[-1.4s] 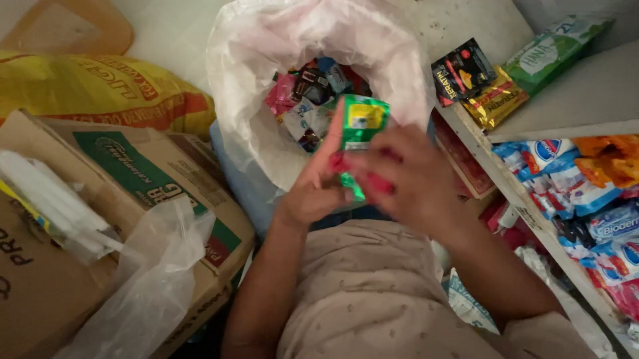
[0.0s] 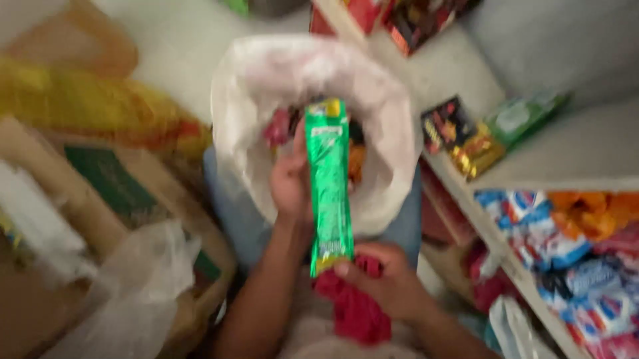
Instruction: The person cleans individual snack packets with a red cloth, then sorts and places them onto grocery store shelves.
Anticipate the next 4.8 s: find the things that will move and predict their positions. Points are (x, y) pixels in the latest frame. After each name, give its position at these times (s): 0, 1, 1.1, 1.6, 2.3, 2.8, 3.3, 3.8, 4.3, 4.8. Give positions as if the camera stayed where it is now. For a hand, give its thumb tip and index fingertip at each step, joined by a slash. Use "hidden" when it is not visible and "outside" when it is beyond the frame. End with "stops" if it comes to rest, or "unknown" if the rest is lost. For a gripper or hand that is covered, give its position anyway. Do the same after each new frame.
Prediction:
red cloth: (355, 304) (410, 227) (403, 203) (402, 160) (371, 176) (382, 185) (388, 189) (377, 212) (370, 217) (372, 263)
green Hapee toothpaste sachet strip: (329, 187) (334, 193) (340, 194) (342, 202) (335, 204) (342, 207) (344, 201) (340, 194) (333, 185) (316, 174)
left hand: (312, 157)/(319, 113) (324, 183)/(333, 136) (328, 182)/(343, 141) (294, 168)/(349, 153) (268, 166)/(347, 155) (271, 166)/(355, 157) (273, 161)/(358, 158) (264, 157)/(349, 146) (258, 152)/(337, 120) (245, 149)/(318, 111)
right hand: (339, 264)/(331, 264) (418, 203)/(407, 178) (392, 192)/(398, 163) (350, 198)/(342, 180) (353, 198)/(345, 174) (363, 192)/(350, 180) (364, 242)/(336, 229) (354, 274)/(328, 252) (364, 236)/(353, 219) (342, 255)/(347, 218)

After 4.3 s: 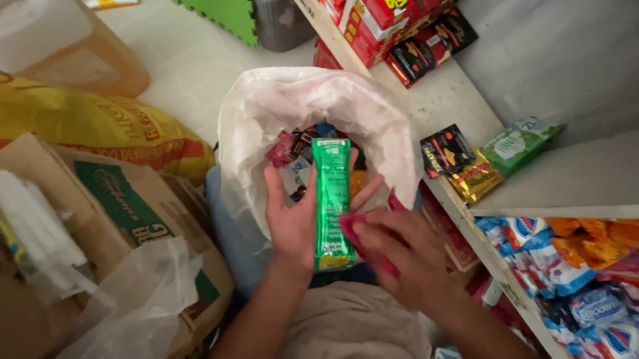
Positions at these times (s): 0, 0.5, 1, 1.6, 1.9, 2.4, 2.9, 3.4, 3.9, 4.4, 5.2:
red cloth: (367, 235) (370, 282) (371, 291) (386, 264) (374, 275) (372, 291) (340, 345) (465, 244) (370, 175) (382, 163) (410, 185)
green Hapee toothpaste sachet strip: (332, 204) (316, 194) (349, 210) (350, 227) (316, 222) (317, 199) (316, 216) (336, 220) (341, 228) (345, 225) (342, 229)
left hand: (261, 173)/(336, 144) (249, 170)/(318, 135) (322, 195)/(346, 170) (347, 229)/(355, 174) (309, 215)/(333, 185) (306, 194)/(316, 160) (257, 175)/(311, 145) (265, 177)/(349, 144) (280, 169)/(365, 144) (277, 165)/(367, 137) (281, 171)/(363, 147)
right hand: (362, 253)/(352, 236) (341, 274)/(346, 237) (366, 263)/(359, 249) (381, 204)/(377, 181) (366, 226)/(366, 221) (360, 268)/(348, 229) (316, 305)/(306, 298) (496, 212)/(482, 190) (353, 194)/(362, 166) (367, 172)/(374, 152) (354, 221)/(347, 196)

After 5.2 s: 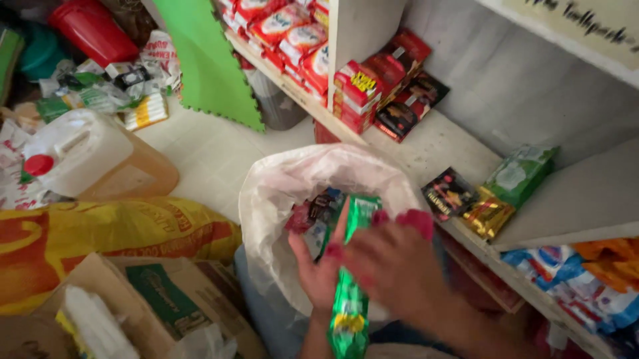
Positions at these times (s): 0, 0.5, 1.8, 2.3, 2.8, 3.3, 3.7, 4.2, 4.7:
red cloth: (401, 229) (392, 235) (384, 322) (393, 297) (381, 331) (381, 348) (374, 339) (375, 340) (374, 243)
green Hapee toothpaste sachet strip: (351, 279) (346, 274) (336, 265) (338, 260) (334, 246) (341, 268) (350, 288) (341, 273) (342, 292)
left hand: (290, 237)/(356, 202) (278, 237)/(348, 193) (271, 224)/(328, 182) (270, 228)/(314, 181) (267, 220)/(311, 174) (280, 218)/(303, 205) (318, 228)/(342, 221) (289, 238)/(352, 214) (287, 241)/(363, 211)
right hand: (360, 271)/(347, 250) (377, 247)/(367, 226) (368, 329)/(372, 309) (368, 311)/(360, 287) (366, 331)/(351, 286) (366, 351)/(352, 336) (359, 306)/(348, 292) (353, 313)/(358, 302) (371, 243)/(377, 218)

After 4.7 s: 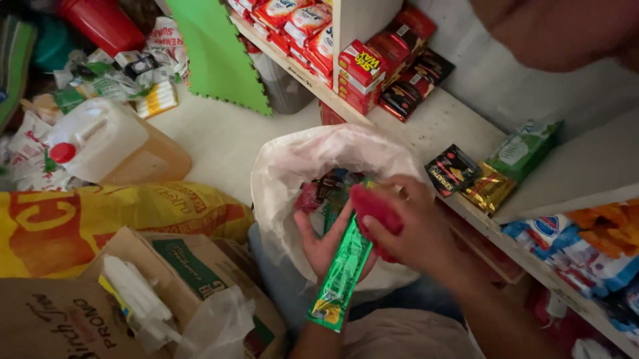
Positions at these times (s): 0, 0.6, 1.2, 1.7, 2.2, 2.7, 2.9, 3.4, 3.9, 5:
red cloth: (376, 214) (385, 249) (379, 259) (412, 209) (399, 240) (392, 249) (383, 259) (414, 217) (493, 296) hidden
green Hapee toothpaste sachet strip: (345, 261) (353, 231) (355, 228) (350, 238) (353, 236) (346, 234) (348, 230) (344, 251) (341, 259) (335, 275)
left hand: (292, 213)/(366, 184) (291, 198)/(364, 173) (301, 193)/(368, 180) (292, 198)/(366, 174) (290, 203)/(363, 174) (289, 203)/(354, 174) (288, 205)/(351, 174) (293, 217)/(351, 189) (331, 240)/(336, 201) (321, 251)/(348, 199)
right hand: (373, 214)/(379, 191) (357, 279)/(345, 259) (343, 320)/(324, 296) (381, 217)/(380, 208) (361, 273)/(353, 258) (352, 289)/(342, 272) (342, 308)/(331, 291) (395, 220)/(398, 212) (515, 279)/(512, 268) (355, 242)/(356, 206)

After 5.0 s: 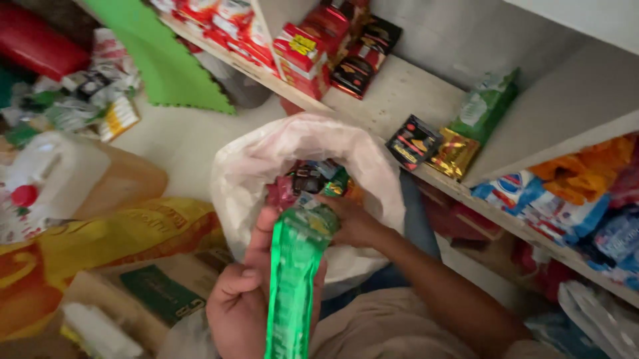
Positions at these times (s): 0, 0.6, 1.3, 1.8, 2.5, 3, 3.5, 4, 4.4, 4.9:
green Hapee toothpaste sachet strip: (296, 279) (309, 170) (440, 6) (327, 110) (330, 148) (325, 160) (322, 172) (314, 176) (332, 115) (341, 105)
left hand: (243, 274)/(268, 210) (148, 217)/(164, 169) (359, 245)/(361, 216) (323, 191)/(258, 134) (293, 143)/(256, 102) (305, 167)/(279, 125) (296, 128)/(288, 107) (284, 155)/(263, 100) (381, 175)/(345, 122) (344, 169)/(350, 161)
right hand: (325, 234)/(319, 198) (434, 219)/(418, 211) outside outside/(306, 34) (334, 115)/(306, 71) (329, 115)/(320, 87) (337, 138)/(313, 105) (319, 125)/(311, 102) (305, 29)/(308, 9) outside

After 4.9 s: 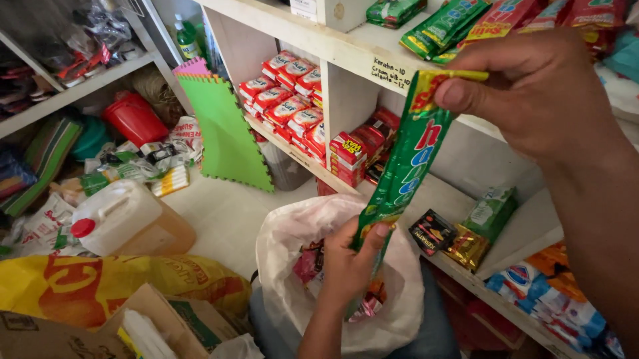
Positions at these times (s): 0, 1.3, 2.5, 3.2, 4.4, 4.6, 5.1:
green Hapee toothpaste sachet strip: (397, 179) (406, 177) (337, 225) (351, 217) (316, 213) (328, 240) (340, 266)
left hand: (387, 227)/(390, 223) (380, 231)/(385, 225) (331, 192)/(335, 186) (340, 176)/(339, 173) (321, 196)/(325, 183) (311, 199)/(316, 192) (312, 212)/(318, 207)
right hand: (438, 100)/(437, 87) (448, 96)/(451, 80) (350, 230)/(343, 237) (339, 254)/(332, 225) (364, 257)/(343, 264) (361, 264)/(344, 263) (442, 325)/(413, 288)

